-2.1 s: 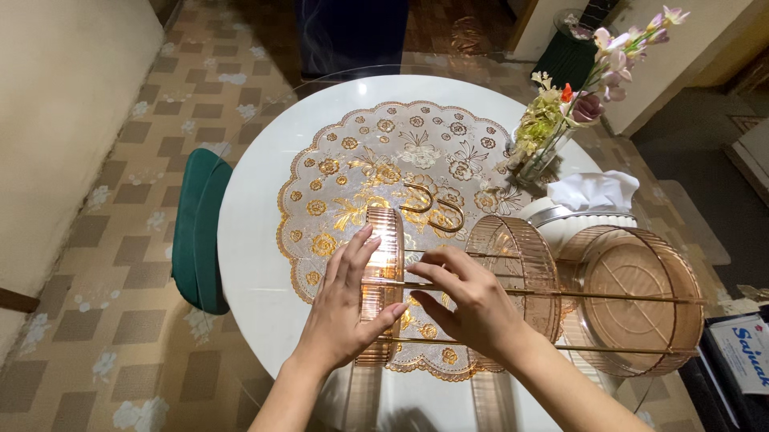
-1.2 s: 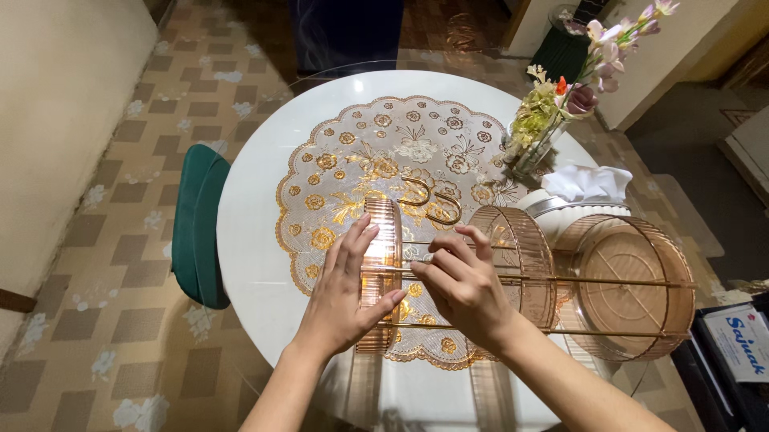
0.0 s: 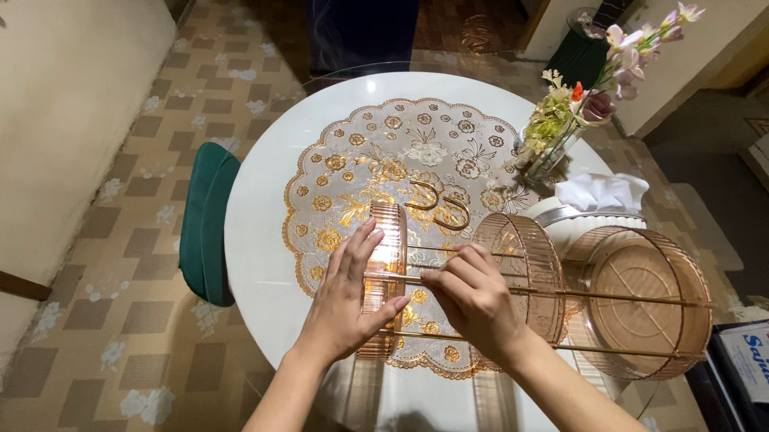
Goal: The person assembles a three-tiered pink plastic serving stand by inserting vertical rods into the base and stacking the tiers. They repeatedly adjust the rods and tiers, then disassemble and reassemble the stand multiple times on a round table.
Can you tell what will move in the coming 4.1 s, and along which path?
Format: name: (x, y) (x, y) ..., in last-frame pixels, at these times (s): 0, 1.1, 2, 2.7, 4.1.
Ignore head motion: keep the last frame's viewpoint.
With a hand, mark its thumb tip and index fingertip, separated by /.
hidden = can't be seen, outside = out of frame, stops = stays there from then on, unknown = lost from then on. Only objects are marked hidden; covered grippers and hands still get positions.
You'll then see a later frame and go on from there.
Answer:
left hand: (407, 302)/(379, 233) (408, 303)/(379, 234) (403, 310)/(366, 231) (358, 283)/(347, 251) (373, 315)/(372, 315)
right hand: (425, 283)/(425, 274) (424, 297)/(423, 275) (506, 274)/(502, 251) (588, 290)/(579, 270) (449, 327)/(458, 295)

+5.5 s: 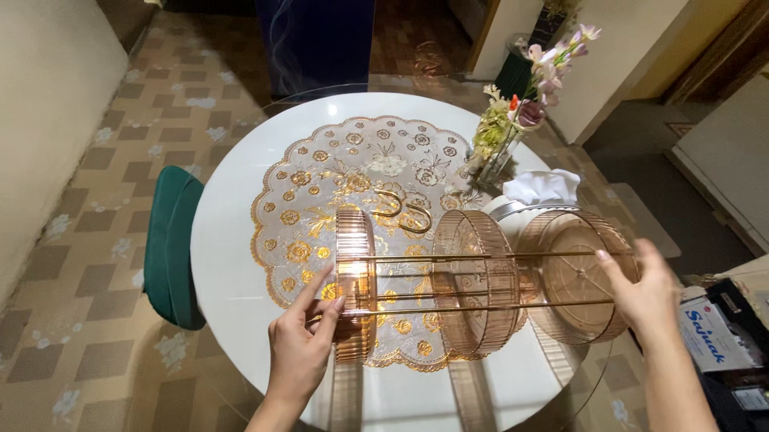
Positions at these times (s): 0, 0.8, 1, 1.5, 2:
left hand: (338, 303)/(329, 267) (374, 286)/(331, 236) (401, 339)/(345, 243) (382, 310)/(344, 242) (377, 301)/(346, 246)
right hand: (599, 254)/(648, 236) (588, 242)/(613, 223) (587, 238)/(613, 219) (406, 292)/(406, 268) (387, 280)/(390, 278)

